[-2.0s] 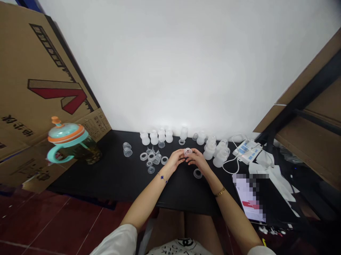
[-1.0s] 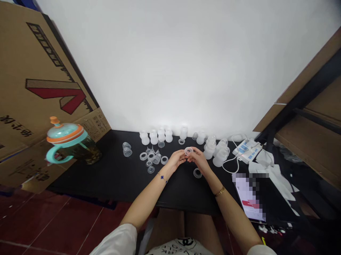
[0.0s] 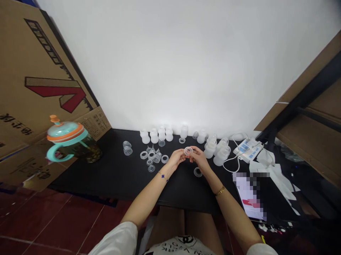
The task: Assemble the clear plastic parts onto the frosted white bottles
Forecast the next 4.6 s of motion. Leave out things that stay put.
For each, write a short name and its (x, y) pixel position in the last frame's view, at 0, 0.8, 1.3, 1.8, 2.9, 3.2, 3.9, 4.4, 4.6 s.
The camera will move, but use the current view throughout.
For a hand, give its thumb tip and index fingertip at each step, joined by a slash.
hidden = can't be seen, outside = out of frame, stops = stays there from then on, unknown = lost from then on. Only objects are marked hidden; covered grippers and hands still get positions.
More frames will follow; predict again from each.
left hand: (188, 151)/(187, 152) (187, 148)/(186, 150) (188, 148)/(187, 150) (188, 148)/(187, 151) (187, 146)/(186, 151) (187, 146)/(186, 152) (186, 145)/(185, 152) stops

